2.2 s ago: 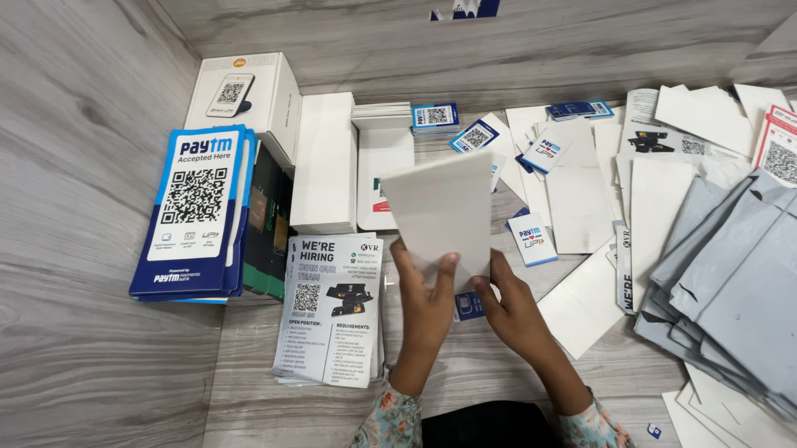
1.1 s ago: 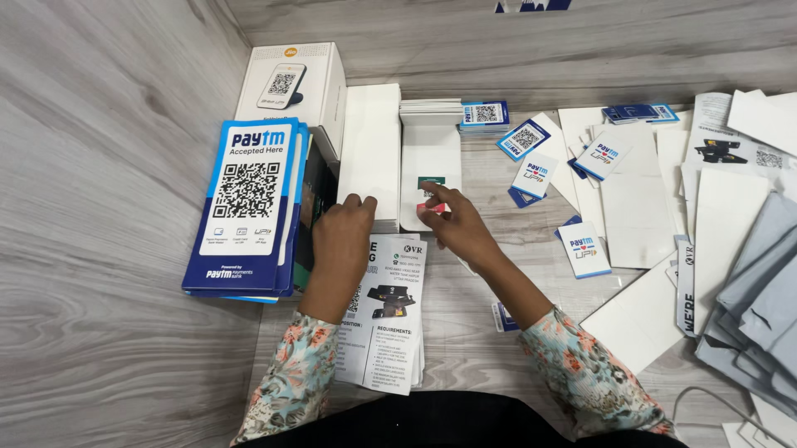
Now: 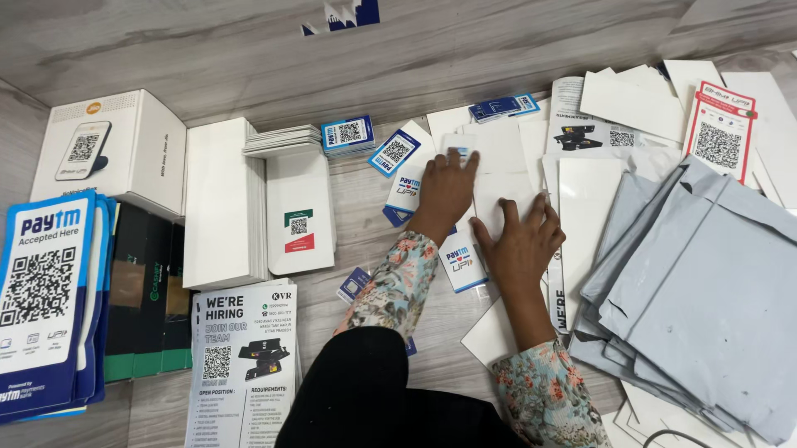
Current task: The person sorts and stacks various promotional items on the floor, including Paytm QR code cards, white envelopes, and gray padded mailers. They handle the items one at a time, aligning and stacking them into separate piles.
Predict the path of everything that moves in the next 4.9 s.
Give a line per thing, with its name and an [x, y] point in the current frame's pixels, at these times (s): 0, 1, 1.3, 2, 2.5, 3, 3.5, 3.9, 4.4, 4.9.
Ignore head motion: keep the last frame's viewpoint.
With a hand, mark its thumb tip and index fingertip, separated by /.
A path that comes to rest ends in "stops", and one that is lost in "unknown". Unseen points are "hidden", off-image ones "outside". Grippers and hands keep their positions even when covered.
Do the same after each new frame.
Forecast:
small Paytm UPI card: [460, 151] [458, 137] [458, 132] [489, 137] [504, 131] stops
long white envelope: [502, 187] [507, 174] [507, 172] [524, 175] [531, 171] [530, 172] [531, 177] stops
left hand: [473, 179]/[472, 154] [456, 145]/[454, 134] [461, 150]/[458, 135] [500, 177]/[487, 124] [501, 188]/[508, 118] [494, 175]/[503, 128] [462, 198]/[447, 145] [479, 191]/[453, 137] [449, 176]/[433, 137] [469, 188]/[444, 145]
right hand: [474, 223]/[503, 203] [475, 223]/[519, 196] stops

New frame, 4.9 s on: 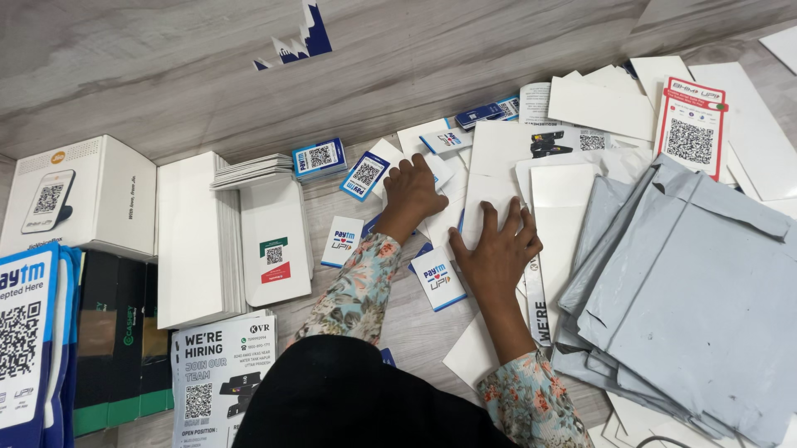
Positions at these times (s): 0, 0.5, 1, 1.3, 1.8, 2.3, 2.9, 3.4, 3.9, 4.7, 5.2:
small Paytm UPI card: [446, 139] [451, 117] [307, 180] [262, 220] [291, 274] [233, 353] outside outside [190, 447] hidden hidden
small Paytm UPI card: [342, 241] [342, 241] [342, 241] [342, 241] [359, 247] [357, 260] hidden hidden hidden hidden hidden
small Paytm UPI card: [438, 276] [438, 276] [400, 209] [397, 202] [439, 261] [422, 252] hidden hidden hidden hidden hidden
small blue Paytm QR card: hidden hidden hidden hidden [450, 278] [429, 284] [372, 317] [374, 311] [377, 314] [340, 185] [320, 154]
left hand: [441, 202]/[414, 161] [460, 160]/[439, 117] [376, 174]/[349, 164] [354, 200]/[344, 198] [373, 246]/[342, 216] [365, 254]/[358, 229] [388, 313]/[359, 276] [394, 318]/[364, 282] [406, 342]/[373, 291] [354, 304]/[300, 273] [368, 294]/[322, 271]
right hand: [451, 234]/[485, 205] [454, 232]/[485, 202] [394, 236]/[405, 213] [390, 226]/[392, 203] [437, 295]/[467, 268] [422, 275]/[423, 268] [399, 307]/[399, 275] [395, 338]/[374, 297] [387, 341]/[385, 315] [352, 212]/[337, 158] [336, 169]/[313, 140]

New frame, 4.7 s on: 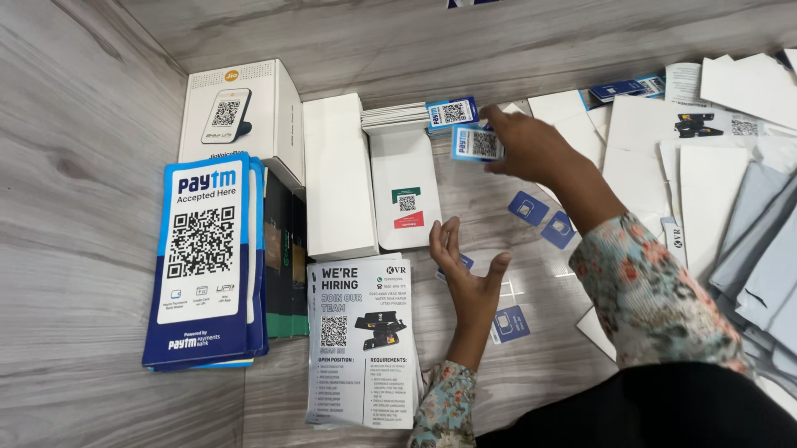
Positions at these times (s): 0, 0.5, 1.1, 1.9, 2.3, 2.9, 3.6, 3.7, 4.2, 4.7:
small blue Paytm QR card: [477, 144] [448, 114] [448, 113] hidden hidden hidden hidden hidden hidden hidden
small blue Paytm QR card: [492, 142] [492, 142] [485, 150] [441, 110] [449, 113] stops
long white envelope: [635, 162] [635, 162] [635, 162] [635, 162] [635, 162] [635, 162] [613, 173] [584, 174] [486, 237] [489, 181]
bunch of white envelopes: hidden hidden hidden hidden hidden hidden [697, 206] [650, 214] [608, 238] [496, 257]
left hand: [509, 258]/[437, 224] [507, 253]/[457, 226] [492, 255]/[477, 232] [487, 254]/[485, 239] [450, 253]/[451, 235] [587, 248]/[576, 223] [584, 180]/[574, 167] [548, 190]/[539, 170] [486, 246]/[472, 233] [491, 253]/[460, 230]
right hand: [489, 173]/[485, 116] [465, 130]/[450, 97] [505, 166]/[484, 137] [465, 122]/[452, 112] [500, 293]/[485, 260] [599, 251]/[636, 223] [644, 241]/[692, 224] [613, 244]/[652, 220] [588, 251]/[639, 211] [581, 166]/[612, 137]

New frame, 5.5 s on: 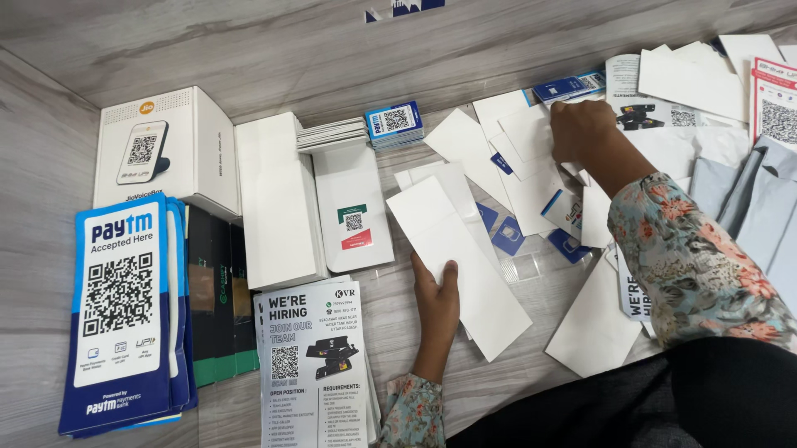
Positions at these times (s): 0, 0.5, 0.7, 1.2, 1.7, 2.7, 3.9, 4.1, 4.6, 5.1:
bunch of white envelopes: [458, 266] [461, 263] [467, 269] [467, 278] [481, 269] [469, 279] [484, 221] [409, 200] [275, 233] [269, 196]
long white envelope: [567, 156] [536, 75] [565, 185] [503, 223] [517, 227] hidden hidden hidden hidden hidden
long white envelope: hidden hidden hidden [535, 354] [535, 354] [571, 279] hidden hidden hidden hidden
left hand: [452, 264]/[429, 243] [453, 261]/[431, 238] [457, 262]/[440, 239] [418, 247]/[429, 242] [455, 259]/[429, 238] [457, 259]/[425, 230] [475, 268]/[450, 244] [420, 267]/[375, 237] [301, 317]/[298, 279] [276, 274]/[282, 244]
right hand: [564, 148]/[570, 116] [557, 120]/[553, 78] [566, 75]/[574, 66] [577, 243]/[569, 229] [554, 324]/[539, 302] [598, 203]/[614, 170] [482, 276]/[495, 233] [453, 300]/[449, 271] [311, 287]/[316, 256] [305, 284]/[303, 220]

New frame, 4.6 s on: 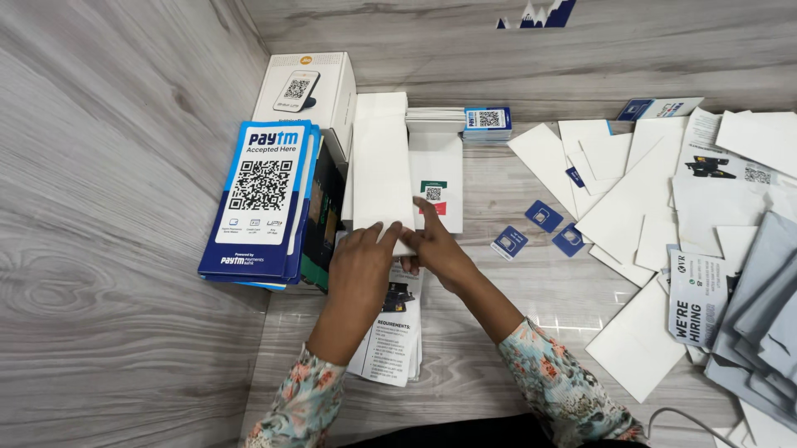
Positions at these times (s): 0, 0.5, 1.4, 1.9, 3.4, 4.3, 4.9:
bunch of white envelopes: [381, 182] [382, 154] [381, 160] stops
gray padded mailer: [776, 305] [776, 305] [776, 305] [776, 305] [621, 252] [499, 285] [482, 273]
blue SIM card: [509, 243] [509, 243] [509, 243] [509, 243] [509, 243] [509, 243] [591, 221]
blue SIM card: [543, 215] [543, 215] [543, 215] [543, 215] [543, 215] [543, 215] [600, 220]
left hand: [389, 252]/[397, 219] [371, 216]/[383, 194] [446, 381]/[428, 336] [573, 386]/[570, 353] [540, 279]/[510, 233] [484, 302]/[483, 272] [464, 323]/[470, 277]
right hand: [401, 232]/[407, 212] [393, 231]/[406, 179] [407, 305]/[405, 264] [779, 335]/outside [637, 296]/[635, 274] [531, 286]/[520, 269] [562, 237]/[567, 209]

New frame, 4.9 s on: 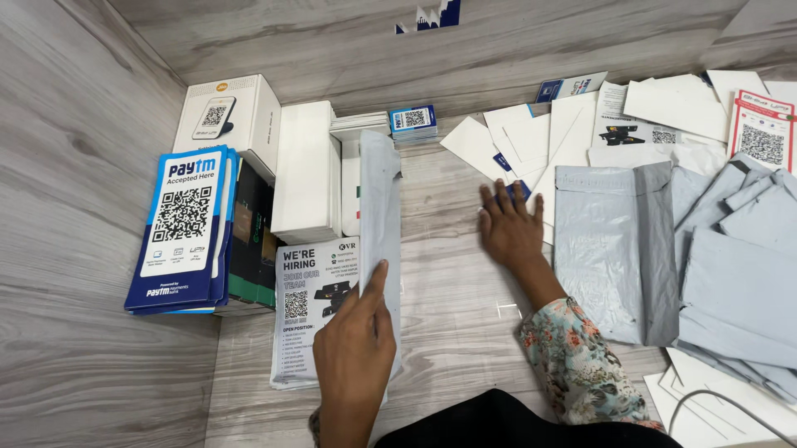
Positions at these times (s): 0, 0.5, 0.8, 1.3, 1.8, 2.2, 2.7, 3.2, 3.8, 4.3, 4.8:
gray padded mailer: [380, 255] [463, 269] [457, 245] [433, 209] [439, 213] [439, 213] [439, 213] [439, 213] hidden hidden hidden
gray padded mailer: [614, 253] [614, 253] [614, 253] [614, 253] [614, 253] [618, 254] [561, 241] [481, 262] [436, 208] stops
gray padded mailer: [743, 299] [743, 299] [743, 299] [743, 299] [743, 299] [743, 299] [743, 299] [743, 299] [743, 299] [743, 299] outside
blue SIM card: [511, 192] [533, 207] stops
left hand: [381, 306]/[381, 261] [479, 306]/[471, 274] [508, 352]/[508, 302] [443, 287]/[461, 259] [545, 315]/[538, 275] [575, 294]/[557, 264] [563, 285]/[563, 273] [464, 246]/[474, 233] [465, 270]/[474, 243] [518, 271]/[513, 244] [748, 284]/[750, 240]
right hand: [485, 211]/[487, 184] [473, 261]/[481, 250] [474, 219]/[479, 203] [452, 186]/[463, 161] [555, 250]/[576, 218] [641, 269]/[694, 251] [601, 250]/[615, 238] [513, 246]/[505, 230] [452, 186]/[459, 172] [541, 219]/[562, 195] [759, 321]/outside

